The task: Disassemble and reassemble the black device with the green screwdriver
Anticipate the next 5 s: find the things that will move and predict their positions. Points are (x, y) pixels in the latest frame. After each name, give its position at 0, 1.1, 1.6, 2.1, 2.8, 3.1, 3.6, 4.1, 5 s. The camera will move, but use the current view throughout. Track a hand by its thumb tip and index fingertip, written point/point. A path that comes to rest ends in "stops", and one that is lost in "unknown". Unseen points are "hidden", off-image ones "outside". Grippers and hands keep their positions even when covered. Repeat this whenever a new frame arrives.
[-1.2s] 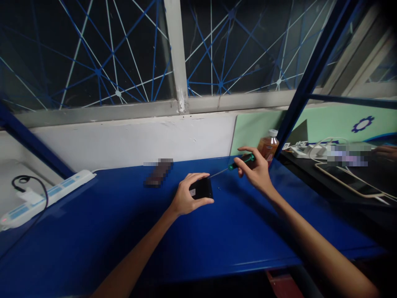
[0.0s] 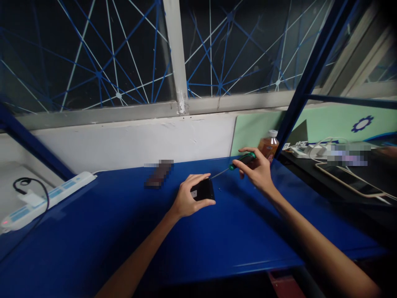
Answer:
black rectangular device with white label: (196, 192) (192, 199) stops
green and black screwdriver: (233, 166) (235, 168) (233, 172) (232, 172) (229, 175) (230, 174) (230, 173) (229, 174) (235, 170)
left hand: (216, 203)/(212, 175) (216, 210)/(216, 183) (214, 211)/(216, 185) (214, 196)/(211, 191) (211, 192)/(212, 193) (212, 192)/(213, 192) (211, 191)/(213, 192) (213, 195)/(212, 185) (213, 205)/(212, 183)
right hand: (235, 162)/(240, 150) (231, 164)/(235, 155) (230, 169)/(231, 159) (230, 165)/(235, 155) (228, 167)/(233, 157) (228, 167)/(234, 158) (229, 167)/(234, 158) (227, 168)/(232, 159) (233, 163)/(240, 155)

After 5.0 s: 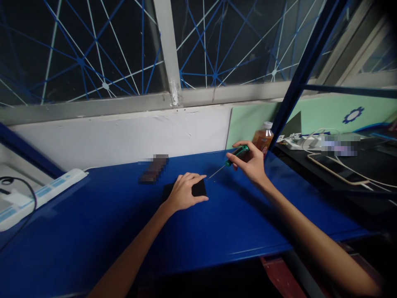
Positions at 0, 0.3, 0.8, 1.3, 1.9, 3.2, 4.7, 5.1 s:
black rectangular device with white label: (185, 192) (189, 183) stops
left hand: (208, 198)/(207, 176) (207, 189)/(203, 170) (206, 187)/(201, 173) (207, 187)/(201, 174) (207, 188)/(202, 174) (204, 187)/(195, 181) (205, 187)/(197, 176) (205, 187)/(198, 171)

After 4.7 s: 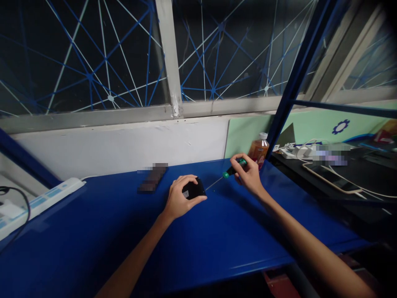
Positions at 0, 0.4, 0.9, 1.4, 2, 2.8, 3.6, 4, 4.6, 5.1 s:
right hand: (232, 162)/(233, 162) (230, 162)/(232, 160) (230, 162)/(231, 154) (230, 163)/(231, 156) (229, 165)/(230, 156) (230, 165)/(230, 157) (225, 172)/(228, 157) stops

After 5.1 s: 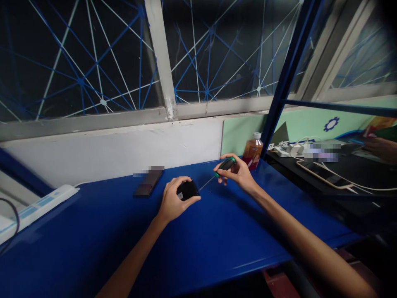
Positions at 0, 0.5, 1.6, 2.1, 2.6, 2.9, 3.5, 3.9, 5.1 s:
black rectangular device with white label: (182, 194) (184, 196) (181, 206) stops
green and black screwdriver: (218, 174) (223, 172) (219, 175) (219, 176) (219, 176) (220, 175) (221, 175) (220, 175) (225, 169)
left hand: (199, 196)/(192, 182) (202, 200)/(195, 185) (206, 200)/(202, 196) (202, 196)/(201, 197) (200, 194)/(202, 195) (201, 194)/(202, 195) (201, 194)/(202, 196) (201, 194)/(202, 196) (206, 197)/(203, 200)
right hand: (219, 171)/(222, 159) (221, 167)/(226, 159) (217, 171)/(223, 163) (217, 171)/(223, 162) (218, 170)/(224, 162) (219, 169)/(226, 161) (220, 168)/(226, 160) (218, 170)/(224, 161) (225, 162)/(230, 157)

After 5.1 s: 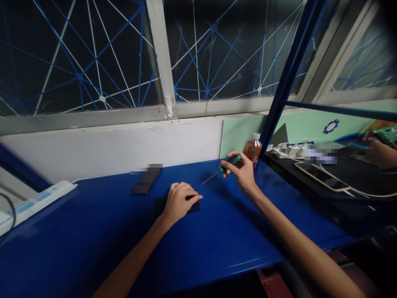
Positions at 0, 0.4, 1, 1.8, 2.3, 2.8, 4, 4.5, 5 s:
black rectangular device with white label: (178, 204) (177, 205) (178, 204) (178, 220) (177, 212) (177, 207) (182, 198) stops
left hand: (203, 197)/(200, 199) (211, 195)/(211, 191) (193, 212)/(196, 195) (169, 204)/(190, 195) (166, 218)/(181, 198) (198, 220)/(195, 194) (200, 209)/(195, 186) (200, 210)/(195, 187) (200, 207)/(195, 180)
right hand: (222, 162)/(228, 157) (230, 157)/(237, 152) (225, 160)/(233, 155) (223, 161)/(231, 156) (223, 161)/(230, 157) (219, 164)/(226, 159) (219, 165)/(225, 160) (221, 163)/(224, 156) (225, 161)/(225, 156)

